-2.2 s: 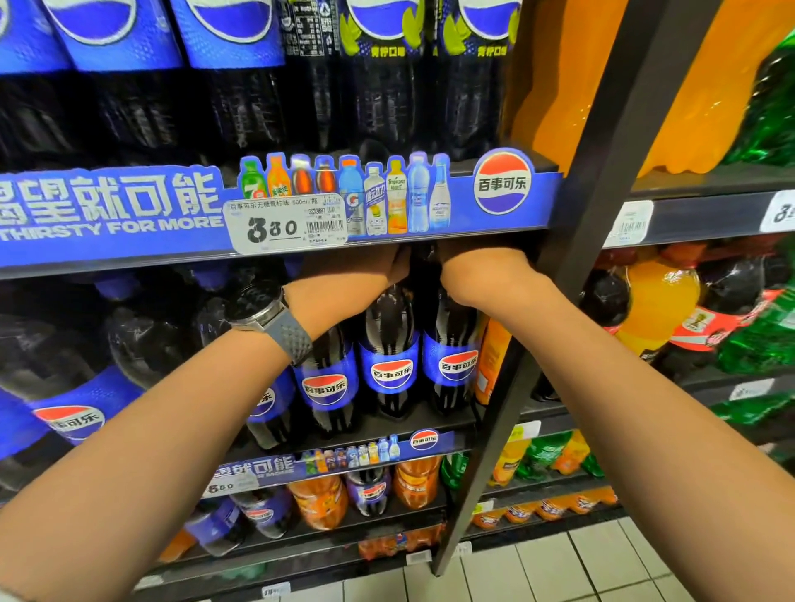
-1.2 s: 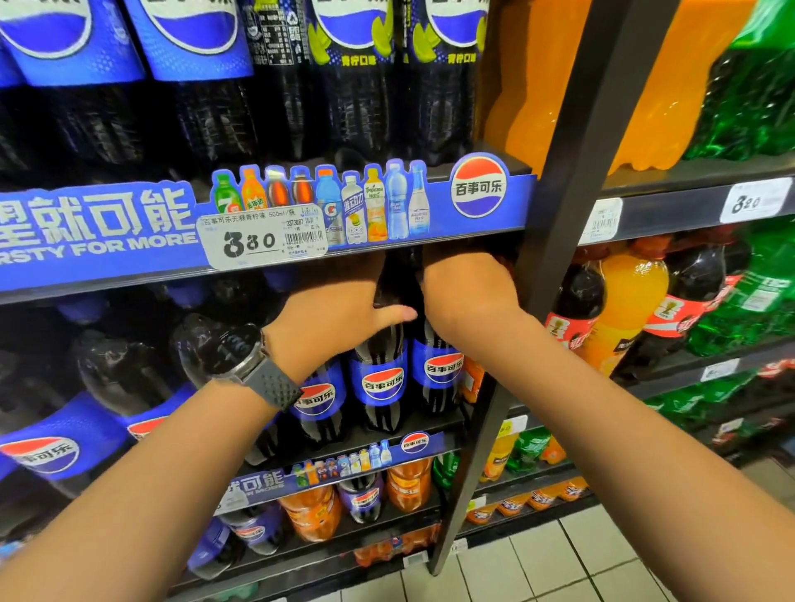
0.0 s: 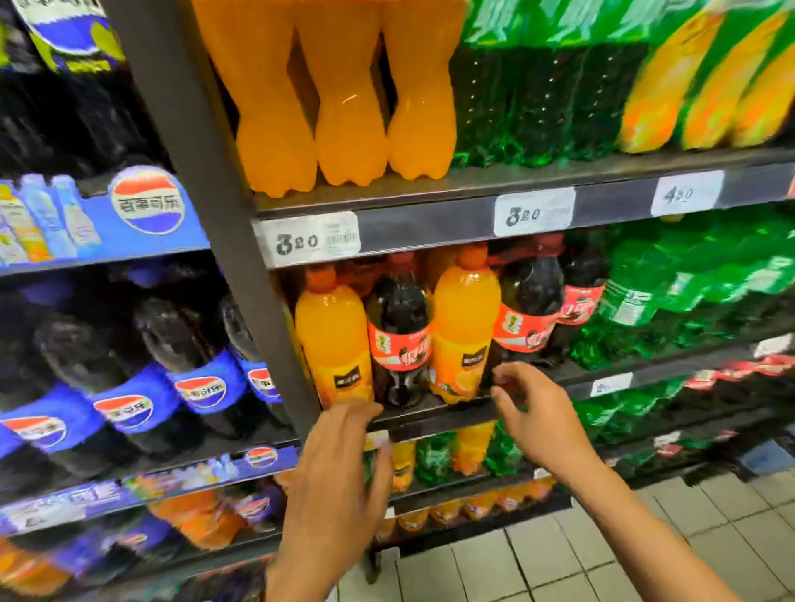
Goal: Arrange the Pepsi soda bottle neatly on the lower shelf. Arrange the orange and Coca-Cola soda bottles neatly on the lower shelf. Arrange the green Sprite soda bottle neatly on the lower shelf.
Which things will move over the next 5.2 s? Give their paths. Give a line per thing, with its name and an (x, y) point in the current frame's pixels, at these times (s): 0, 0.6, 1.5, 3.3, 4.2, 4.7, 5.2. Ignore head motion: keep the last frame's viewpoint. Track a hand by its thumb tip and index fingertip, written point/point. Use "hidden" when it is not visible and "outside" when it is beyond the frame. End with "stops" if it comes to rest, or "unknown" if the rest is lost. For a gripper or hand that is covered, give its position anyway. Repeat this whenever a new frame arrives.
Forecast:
green Sprite bottle: (625, 298) (625, 298) (625, 298) (637, 300) (646, 297) (624, 302) (631, 296)
left hand: (388, 443)/(384, 408) (436, 347)/(381, 294) (507, 391)/(466, 375) (609, 364)/(569, 342) (672, 360)/(602, 332) (630, 353)/(586, 331) (672, 351)/(654, 338)
right hand: (493, 391)/(493, 378) (543, 337)/(570, 287) (534, 333)/(571, 277) (637, 238)/(622, 236) (655, 231)/(636, 207) (656, 234)/(641, 212) (709, 226)/(688, 214)

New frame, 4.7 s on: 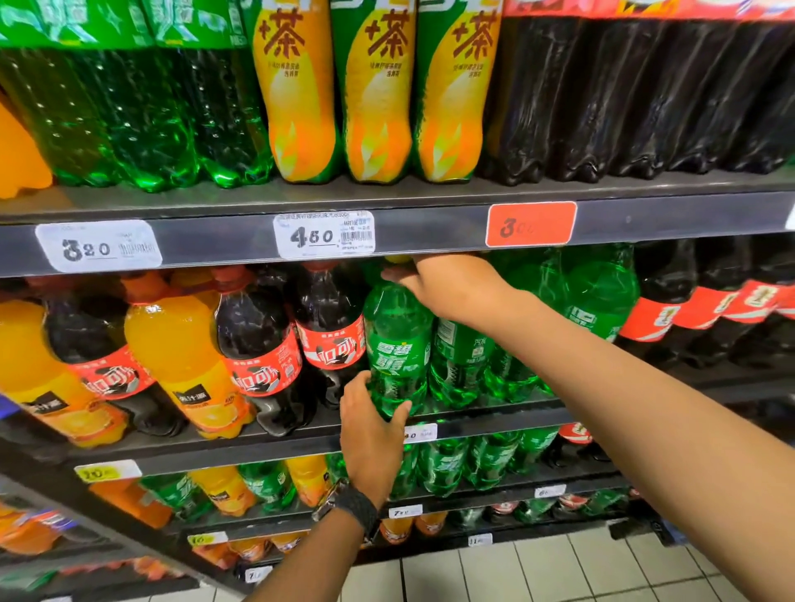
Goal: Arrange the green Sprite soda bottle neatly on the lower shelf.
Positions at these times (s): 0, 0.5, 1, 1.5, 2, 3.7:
green Sprite bottle with large logo: (460, 351) (468, 332) stops
left hand: (409, 402)/(369, 372) (443, 406)/(424, 390) (486, 401)/(441, 360) (436, 399)/(384, 377) (432, 394)/(376, 360) (416, 393)/(378, 375)
right hand: (388, 274)/(398, 245) (479, 267)/(474, 251) (478, 274)/(468, 268) (468, 260)/(474, 232) unknown

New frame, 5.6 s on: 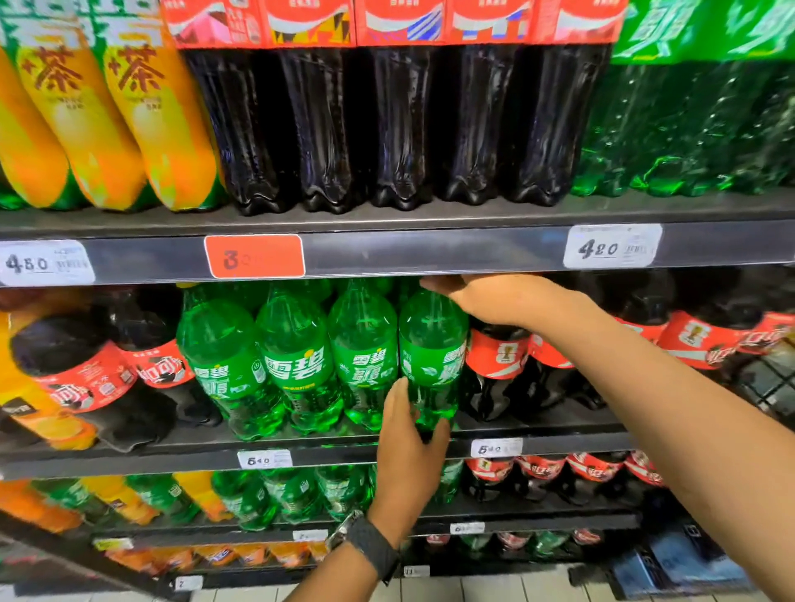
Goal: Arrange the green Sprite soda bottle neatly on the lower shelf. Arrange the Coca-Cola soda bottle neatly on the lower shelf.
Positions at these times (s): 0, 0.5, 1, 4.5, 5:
Coca-Cola bottle with red label: (550, 356) (550, 356) (550, 356) (568, 337) (569, 338)
left hand: (445, 419)/(410, 377) (448, 428)/(418, 382) (444, 441)/(411, 384) (603, 401)/(572, 360) (655, 402)/(621, 349)

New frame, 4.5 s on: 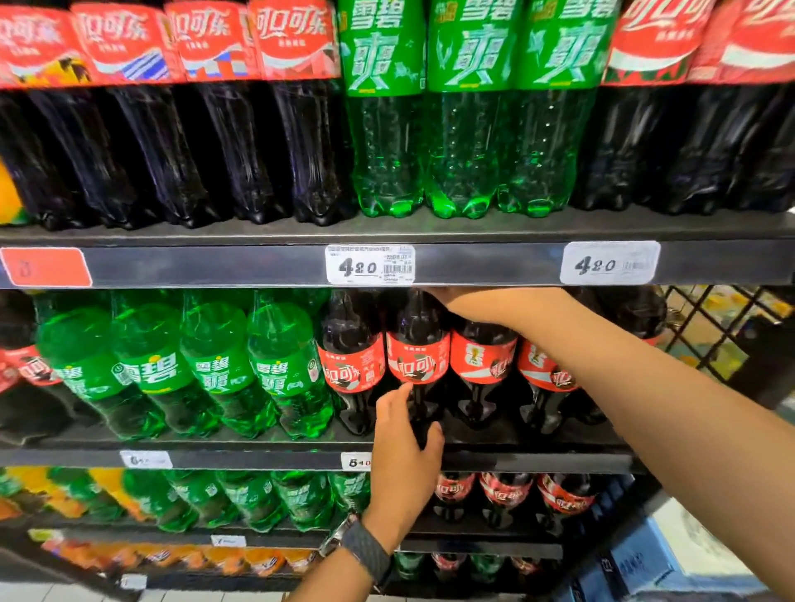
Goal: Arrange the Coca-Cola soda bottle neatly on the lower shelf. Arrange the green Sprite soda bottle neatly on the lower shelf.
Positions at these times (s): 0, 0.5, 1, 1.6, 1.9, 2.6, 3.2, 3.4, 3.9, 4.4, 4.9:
Coca-Cola bottle with red label: (549, 369) (549, 369) (554, 361) (548, 354) (544, 356) (543, 354) (544, 349) (544, 349) (544, 349) (544, 349) hidden
left hand: (437, 419)/(415, 377) (495, 424)/(468, 368) (559, 444)/(530, 385) (575, 439)/(534, 374) (572, 437)/(534, 375) (566, 431)/(534, 369) (542, 427)/(531, 382) (479, 428)/(489, 412) (336, 536)/(343, 524) (170, 591)/(185, 575) (95, 571)/(109, 555)

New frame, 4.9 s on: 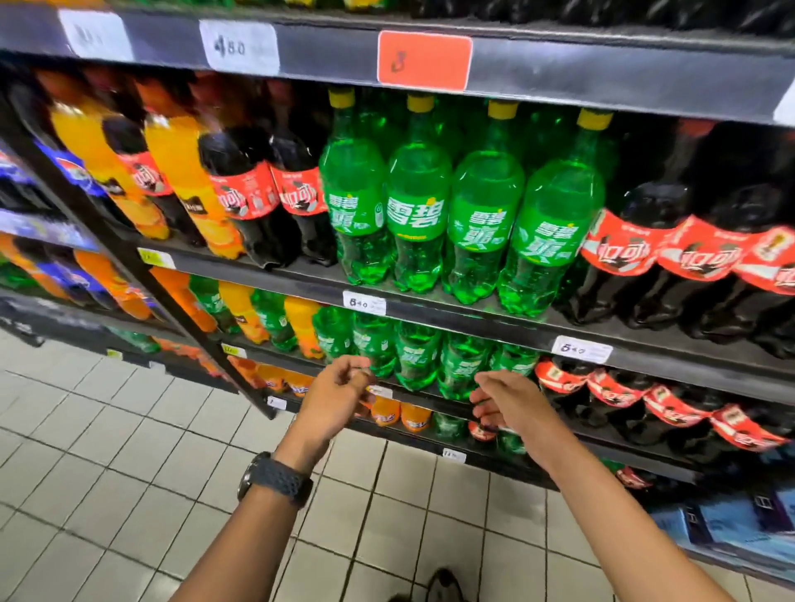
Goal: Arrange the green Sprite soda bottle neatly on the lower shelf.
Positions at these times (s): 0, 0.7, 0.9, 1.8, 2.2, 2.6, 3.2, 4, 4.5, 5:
green Sprite bottle with large logo: (417, 205) (417, 205) (408, 202) (405, 235) (404, 244) (396, 208) (415, 207) (415, 197) stops
left hand: (365, 372)/(373, 364) (350, 229)/(351, 197) (357, 224)/(353, 186) (383, 265)/(373, 203) (378, 278)/(370, 227) (384, 266)/(375, 226) (410, 292)/(398, 249) (375, 290)/(381, 267) (306, 335)/(316, 329) (386, 376)/(397, 370)
right hand: (479, 377)/(471, 379) (401, 128)/(431, 129) (386, 124)/(419, 156) (376, 193)/(387, 171) (372, 221)/(390, 205) (382, 151)/(418, 123) (410, 120)/(428, 116) (395, 168)/(431, 128) (364, 354)/(366, 359) (487, 424)/(484, 422)

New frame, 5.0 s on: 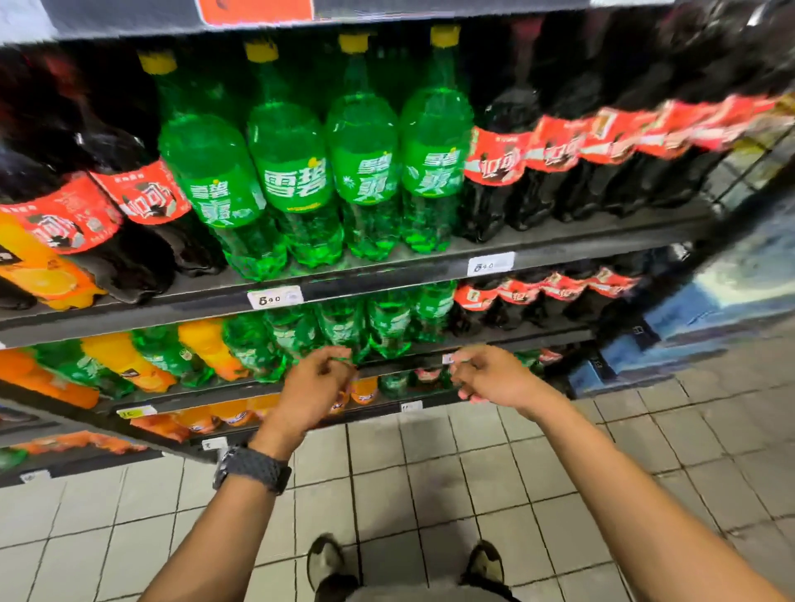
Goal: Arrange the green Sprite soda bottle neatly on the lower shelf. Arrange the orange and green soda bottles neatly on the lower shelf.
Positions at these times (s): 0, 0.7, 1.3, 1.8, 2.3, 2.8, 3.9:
left hand: (345, 365)/(353, 354) (468, 370)/(466, 366) (196, 468)/(192, 440) (106, 458)/(119, 444) (131, 368)/(132, 351) (193, 322)/(177, 323) (215, 333)/(187, 307)
right hand: (453, 367)/(449, 367) (577, 358)/(570, 362) (310, 433)/(306, 422) (228, 421)/(238, 404) (223, 350)/(224, 326) (223, 324)/(243, 311) (229, 351)/(229, 294)

